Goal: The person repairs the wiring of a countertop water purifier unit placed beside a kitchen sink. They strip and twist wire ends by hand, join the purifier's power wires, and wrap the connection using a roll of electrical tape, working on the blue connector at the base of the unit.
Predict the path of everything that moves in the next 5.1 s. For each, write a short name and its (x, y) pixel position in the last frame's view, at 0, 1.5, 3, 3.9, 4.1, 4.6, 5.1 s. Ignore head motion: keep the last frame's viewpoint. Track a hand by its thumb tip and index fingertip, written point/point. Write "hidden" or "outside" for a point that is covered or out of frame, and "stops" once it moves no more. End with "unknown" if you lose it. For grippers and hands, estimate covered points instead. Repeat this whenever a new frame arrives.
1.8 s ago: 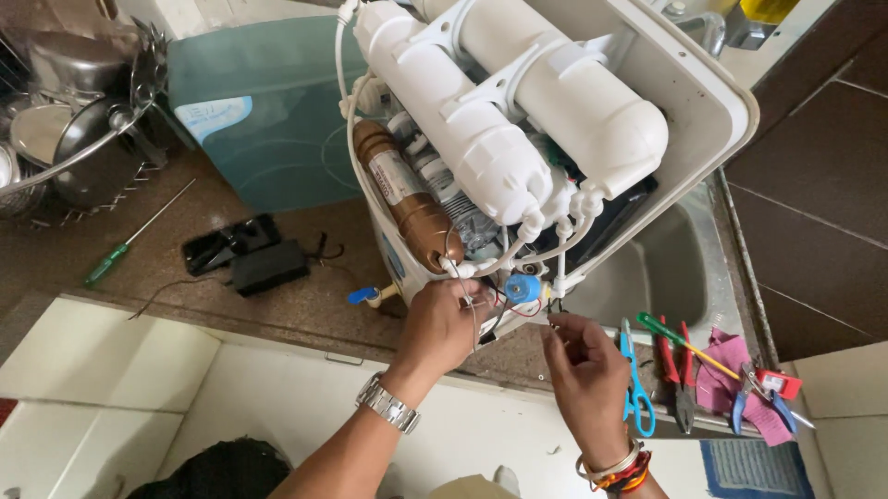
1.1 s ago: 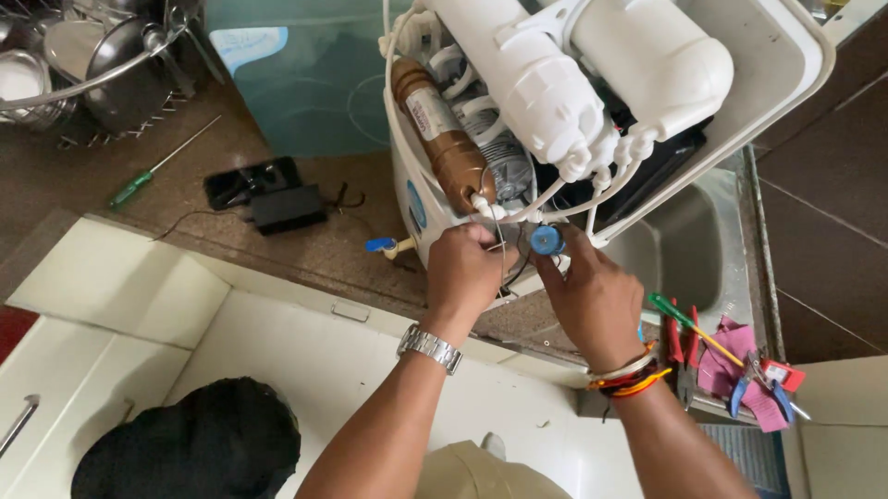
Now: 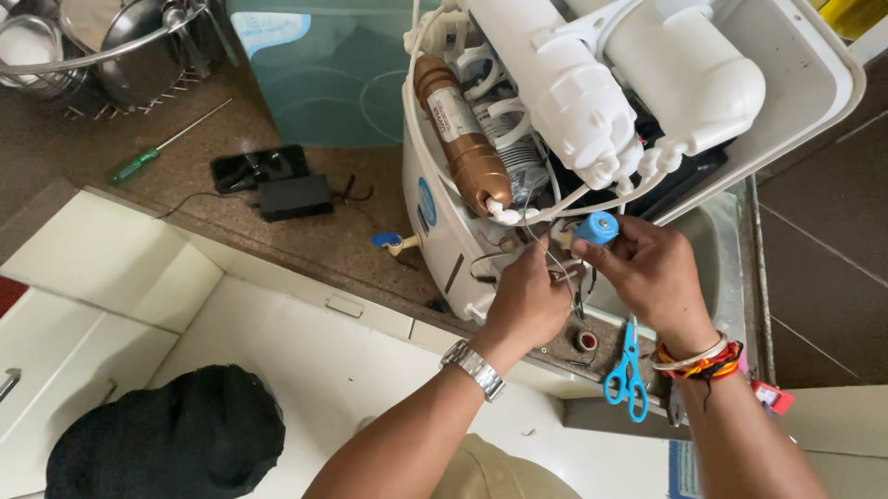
blue solenoid valve: (598, 227) (597, 232) (561, 244) stops
thin red and white wires: (562, 272) (550, 304) (548, 333) (543, 335) (547, 339) (559, 338) (550, 337)
left hand: (576, 265)/(552, 240) (596, 401)/(563, 322) (537, 374)/(545, 399) (553, 396)/(555, 403) (559, 410)/(556, 414) (549, 408)/(553, 404) (539, 412)/(541, 401)
right hand: (579, 246)/(594, 251) (581, 251)/(603, 249) (607, 290)/(618, 258) (561, 455)/(551, 440) (561, 463)/(553, 446) (569, 438)/(567, 416) (567, 431)/(574, 423)

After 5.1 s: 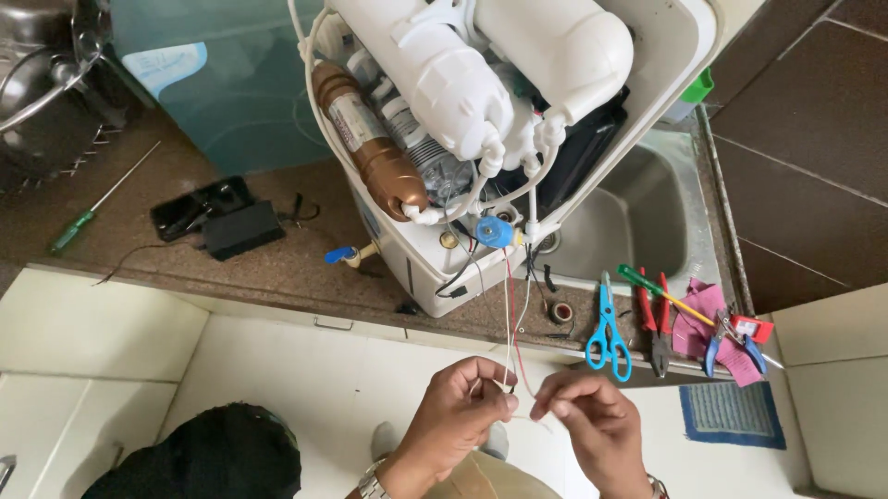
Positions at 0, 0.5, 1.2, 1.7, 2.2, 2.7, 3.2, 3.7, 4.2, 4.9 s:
thin red and white wires: (512, 322) (527, 321) (508, 308) (512, 309) (512, 311) (507, 296) (514, 304) (534, 305) (538, 307) (545, 282)
white wire with small white connector: hidden hidden hidden hidden hidden (451, 416) (458, 423) (497, 388) (524, 373) (337, 352)
left hand: (511, 401)/(514, 389) (536, 405)/(553, 374) (502, 356)/(503, 356) (508, 358)/(510, 363) (515, 356)/(516, 365) (505, 338)/(509, 343) (472, 360)/(491, 358) (495, 373)/(500, 370) (553, 381)/(549, 365) (274, 334)/(287, 332)
right hand: (545, 412)/(550, 403) (566, 407)/(568, 396) (683, 369)/(737, 360) (526, 410)/(535, 400) (523, 408)/(527, 396) (510, 345)/(496, 319) (546, 371)/(539, 346) (615, 355)/(600, 349) (570, 357)/(562, 344) (630, 306)/(626, 296)

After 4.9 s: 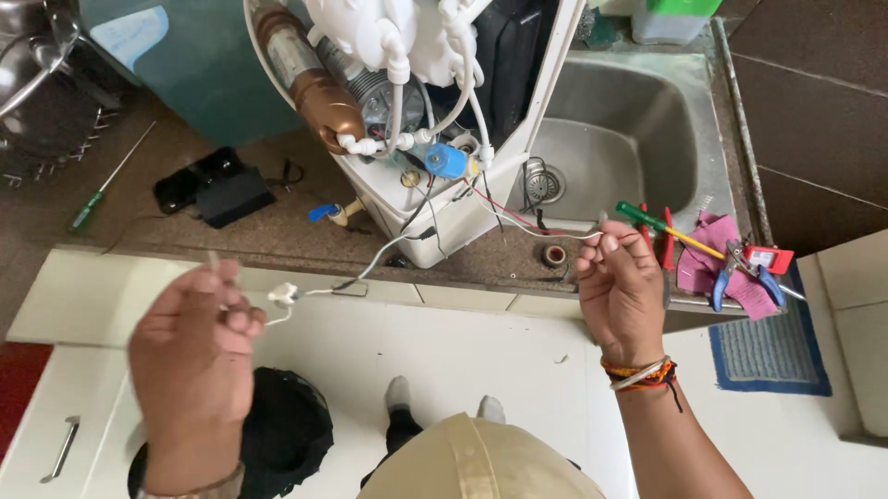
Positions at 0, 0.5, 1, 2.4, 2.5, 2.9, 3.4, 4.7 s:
blue solenoid valve: (447, 161) (447, 161) (447, 161) (447, 161) (447, 161) (447, 161) (447, 161) (396, 134)
thin red and white wires: (520, 222) (489, 241) (475, 246) (447, 255) (444, 257) (455, 240) (452, 235) (427, 217)
white wire with small white connector: (284, 295) (396, 310) (401, 354) (386, 294) (394, 283) (404, 265) (394, 257) hidden
left hand: (211, 277)/(227, 275) (380, 276)/(391, 280) (398, 289)/(409, 292) (359, 221)/(372, 266) (393, 206)/(376, 239) (410, 187)/(423, 165) (411, 188)/(413, 186) (405, 198)/(421, 179)
right hand: (614, 240)/(609, 229) (525, 292)/(533, 289) (501, 312)/(500, 308) (536, 226)/(534, 218) (519, 216)/(519, 208) (505, 224)/(503, 211) (490, 218)/(484, 209) (428, 170)/(457, 178)

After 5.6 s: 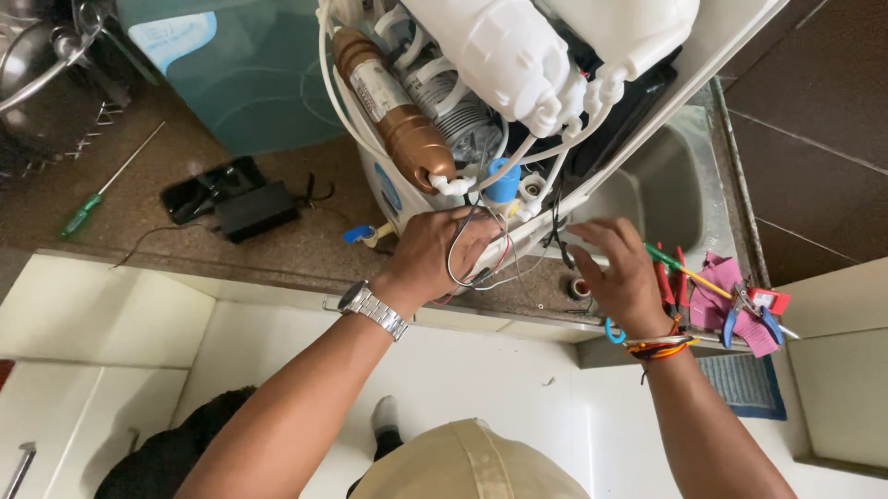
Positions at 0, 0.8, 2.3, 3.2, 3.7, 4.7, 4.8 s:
thin red and white wires: (502, 252) (497, 247) (504, 252) (499, 270) (512, 272) stops
black and white lead with barrel plug: (455, 258) (449, 256) (445, 261) (453, 259) (456, 265) (447, 248) (442, 245)
left hand: (491, 234)/(494, 232) (490, 231)/(494, 229) (489, 236)/(489, 228) (504, 245)/(503, 238) (518, 281)/(513, 266) (504, 239)/(489, 233) (508, 243)/(496, 247)
right hand: (577, 249)/(579, 225) (515, 246)/(515, 235) (501, 245)/(506, 231) (522, 251)/(513, 237) (521, 245)/(518, 235) stops

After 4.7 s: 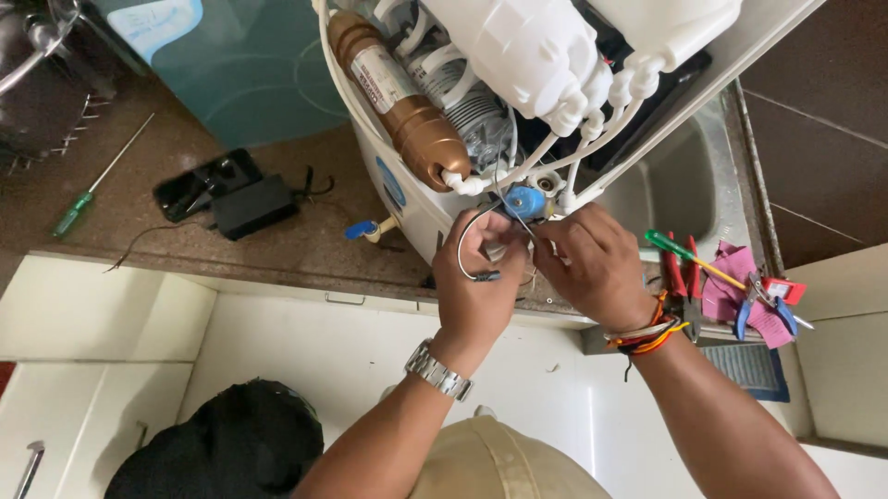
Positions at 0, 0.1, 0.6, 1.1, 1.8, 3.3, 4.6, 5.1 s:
thin red and white wires: (530, 270) (535, 269) (530, 272) (531, 241) (529, 278) (535, 261) (540, 256) (551, 260)
black and white lead with barrel plug: (463, 249) (457, 246) (445, 226) stops
right hand: (537, 244)/(542, 233) (537, 242)/(542, 233) (540, 249)/(540, 233) (536, 238)/(532, 244) (536, 249)/(540, 239) (595, 283)/(600, 268) (539, 264)/(553, 265) (573, 258)/(575, 260)

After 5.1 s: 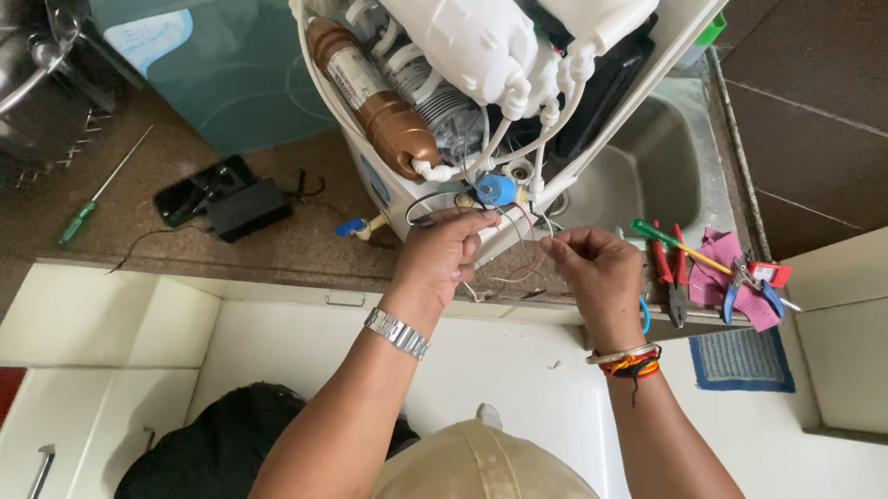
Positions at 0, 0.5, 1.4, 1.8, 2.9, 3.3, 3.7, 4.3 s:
thin red and white wires: (526, 247) (522, 243) (522, 242) (512, 245) (513, 234) (515, 240) (512, 253) (512, 249)
white wire with small white connector: (472, 294) (465, 304) (457, 306) (450, 306) (444, 312) (441, 304) stops
right hand: (548, 244)/(551, 246) (565, 262)/(573, 253) (514, 298)/(506, 283) (512, 295)/(501, 279) (507, 248)/(491, 253) (515, 273)/(508, 266) (544, 292)/(539, 264) (573, 317)/(555, 296)

